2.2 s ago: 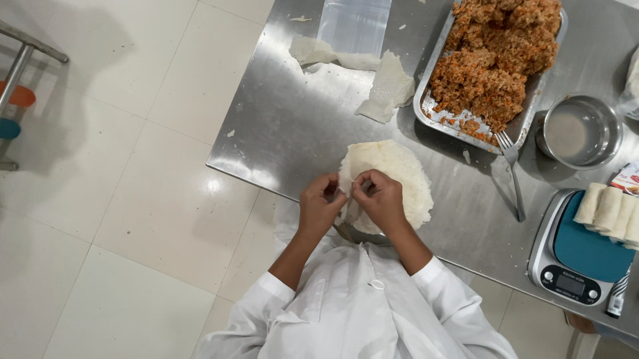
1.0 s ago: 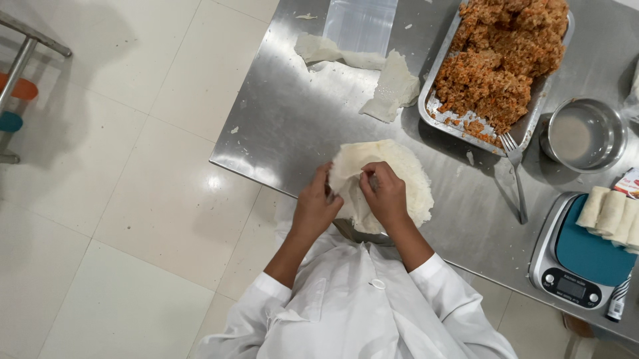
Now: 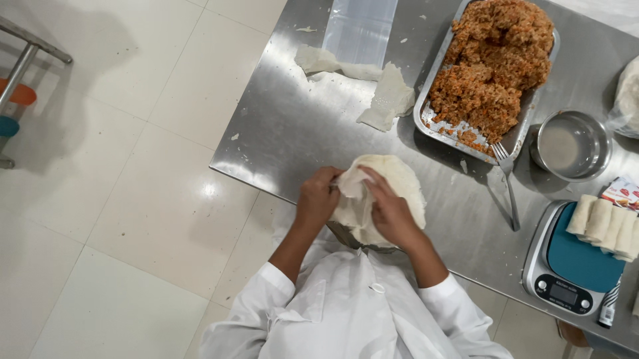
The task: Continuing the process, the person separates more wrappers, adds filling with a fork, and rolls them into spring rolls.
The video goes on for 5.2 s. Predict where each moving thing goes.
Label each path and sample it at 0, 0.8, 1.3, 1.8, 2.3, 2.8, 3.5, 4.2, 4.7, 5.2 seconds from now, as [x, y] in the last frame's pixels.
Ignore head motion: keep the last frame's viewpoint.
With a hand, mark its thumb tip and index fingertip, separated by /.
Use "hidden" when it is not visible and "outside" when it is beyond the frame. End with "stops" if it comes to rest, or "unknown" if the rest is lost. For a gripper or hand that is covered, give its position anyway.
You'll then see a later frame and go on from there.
stack of spring roll wrappers: [381, 197] [366, 201] [310, 161] [305, 157] stops
thin spring roll wrapper: [359, 189] [420, 205] [476, 215] [426, 198] [422, 187] [412, 192] [410, 193] [403, 198] [412, 196] [412, 196]
long torn wrapper strip: [336, 66] [336, 66] [336, 66] [336, 66] [336, 66] [336, 66] [336, 66] [343, 68] [406, 190] [498, 226]
left hand: [336, 190]/[339, 179] [334, 162]/[329, 159] [279, 125]/[273, 122] [415, 184]/[405, 160] [403, 193]/[399, 180] [378, 212]/[379, 187] [362, 223]/[369, 216] [341, 82]/[335, 61] [405, 206]/[411, 192] [431, 210]/[436, 203]
right hand: [375, 210]/[362, 184] [421, 232]/[437, 192] [494, 239]/[518, 207] [406, 253]/[397, 240] [441, 201]/[462, 188] [381, 247]/[398, 226] [399, 247]/[404, 236] [415, 245]/[417, 236] [411, 211]/[413, 201] [498, 246]/[512, 230]

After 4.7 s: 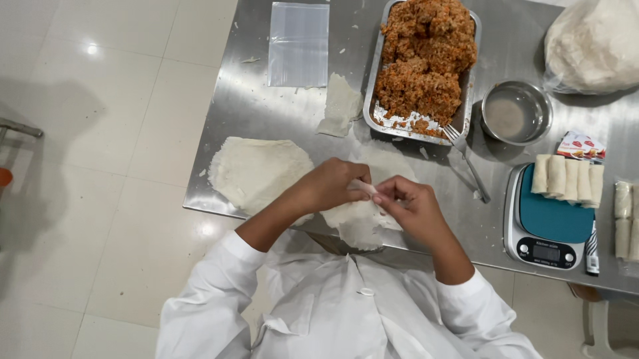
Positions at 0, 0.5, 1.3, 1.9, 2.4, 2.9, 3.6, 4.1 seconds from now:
thin spring roll wrapper: [369, 199] [369, 199] [369, 199] [369, 199] [369, 199] [369, 199] [385, 182] [376, 178]
metal fork: [465, 160] [465, 160] [436, 113] [437, 134] [394, 207] [461, 152] [460, 157] [460, 157]
long torn wrapper strip: [365, 187] [464, 200] [442, 186] stops
left hand: [369, 203]/[373, 188] [396, 201]/[400, 193] [355, 253]/[384, 224] [363, 239]/[368, 232] [359, 227]/[370, 224] [359, 221]/[371, 220] [369, 200]/[372, 187] [381, 215]/[383, 207]
right hand: [376, 206]/[377, 196] [472, 221]/[480, 203] [458, 130]/[442, 120] [459, 144]/[449, 139] [420, 235]/[413, 223] [458, 189]/[459, 176] [392, 224]/[396, 223] [388, 198]/[390, 198]

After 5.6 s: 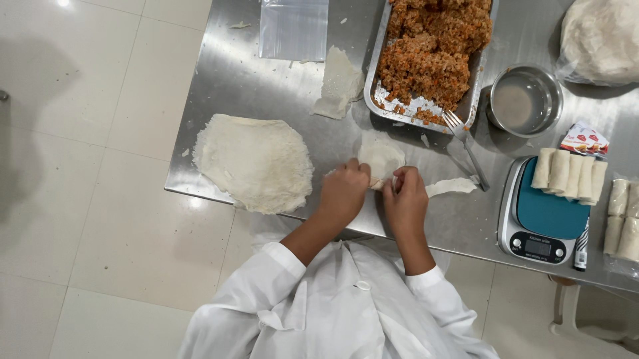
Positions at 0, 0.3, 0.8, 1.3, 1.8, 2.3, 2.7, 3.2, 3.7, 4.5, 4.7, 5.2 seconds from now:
left hand: [362, 185]/[358, 183] [361, 200]/[367, 177] [371, 191]/[369, 190] [373, 195]/[383, 190] [371, 193]/[383, 186] [369, 194]/[373, 192] [368, 198]/[375, 190] [373, 198]/[378, 194] [381, 176]/[385, 160] [397, 190]/[395, 180] [379, 187]/[381, 181] [373, 187]/[380, 181]
right hand: [390, 188]/[399, 181] [386, 197]/[403, 184] [386, 198]/[381, 191] [395, 171]/[406, 173] [396, 188]/[419, 164] [397, 193]/[404, 174] [393, 205]/[385, 192] [390, 201]/[386, 197] [396, 178]/[391, 171] [398, 184]/[401, 179] [430, 171]/[435, 160] [384, 178]/[383, 151]

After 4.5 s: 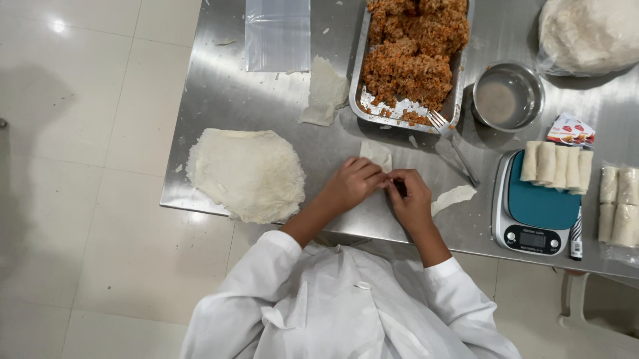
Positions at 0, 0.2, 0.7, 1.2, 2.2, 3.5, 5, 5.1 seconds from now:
stack of spring roll wrappers: [246, 175] [246, 175] [246, 175] [246, 175] [246, 175] [345, 171] [352, 171] [355, 181]
thin spring roll wrapper: [376, 162] [374, 167] [371, 164] [375, 165] [374, 148] [589, 165] stops
long torn wrapper strip: [452, 197] [452, 197] [452, 197] [452, 197] [452, 197] [455, 202] [464, 210] [464, 210]
left hand: [388, 191]/[386, 181] [370, 189]/[371, 183] [364, 190]/[370, 183] [368, 179]/[369, 176] [361, 165]/[371, 147] [362, 214]/[363, 203] [319, 204]/[318, 184] [324, 204]/[319, 182]
right hand: [389, 186]/[392, 180] [419, 171]/[423, 160] [375, 181]/[372, 155] [384, 186]/[381, 181] [380, 170]/[384, 146] [441, 222]/[438, 204] [369, 185]/[371, 188] [371, 184]/[370, 190]

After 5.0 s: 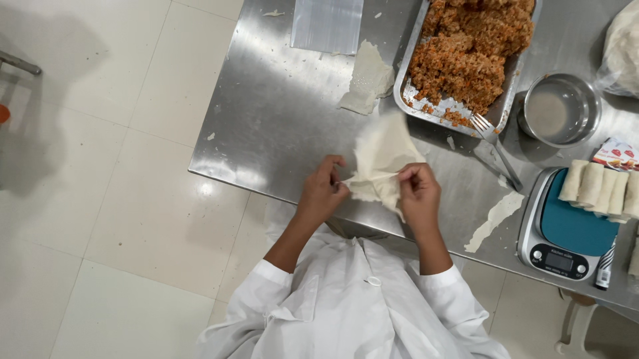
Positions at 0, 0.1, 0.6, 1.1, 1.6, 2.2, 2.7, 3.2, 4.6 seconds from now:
stack of spring roll wrappers: [384, 165] [387, 175] [388, 180] [380, 185] [378, 188] [386, 207] [376, 194] [374, 187] [349, 183]
ragged spring roll wrapper: hidden hidden hidden hidden [443, 208] [403, 181] [401, 195] [400, 194] [440, 192]
left hand: [346, 193]/[348, 172] [351, 193]/[350, 171] [366, 178]/[370, 163] [363, 162]/[373, 155] [335, 165]/[358, 148] [378, 177]/[392, 171] [359, 167]/[361, 162] [367, 224]/[356, 195] [336, 197]/[326, 160]
right hand: [399, 181]/[401, 185] [402, 180]/[400, 186] [399, 203]/[385, 186] [396, 191]/[397, 179] [444, 221]/[452, 183] [397, 207]/[401, 189] [395, 218]/[436, 170] [401, 228]/[451, 198] [459, 212]/[498, 179]

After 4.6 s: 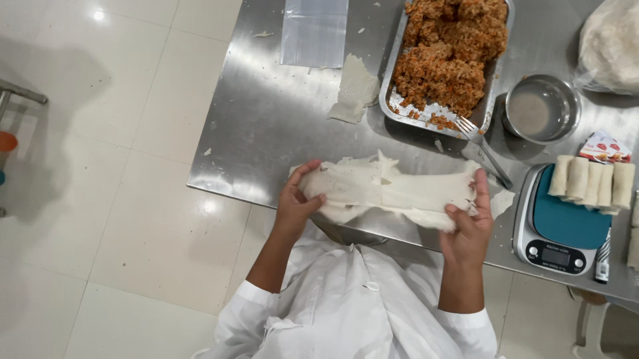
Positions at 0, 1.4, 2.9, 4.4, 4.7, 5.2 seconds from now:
stack of spring roll wrappers: [339, 189] [270, 140] stops
metal fork: [483, 149] [472, 140] [466, 151] stops
ragged spring roll wrapper: [429, 194] [401, 188] [389, 171] [397, 183] [398, 190] [399, 194]
left hand: [328, 204]/[317, 168] [385, 191]/[405, 167] [373, 208]/[377, 199] [379, 205]/[379, 205] [405, 185]/[413, 170] [400, 168]/[407, 148]
right hand: [448, 212]/[484, 179] [489, 170]/[487, 153] [409, 215]/[412, 205] [495, 192]/[493, 193] [473, 201]/[467, 201] [613, 252]/[608, 247]

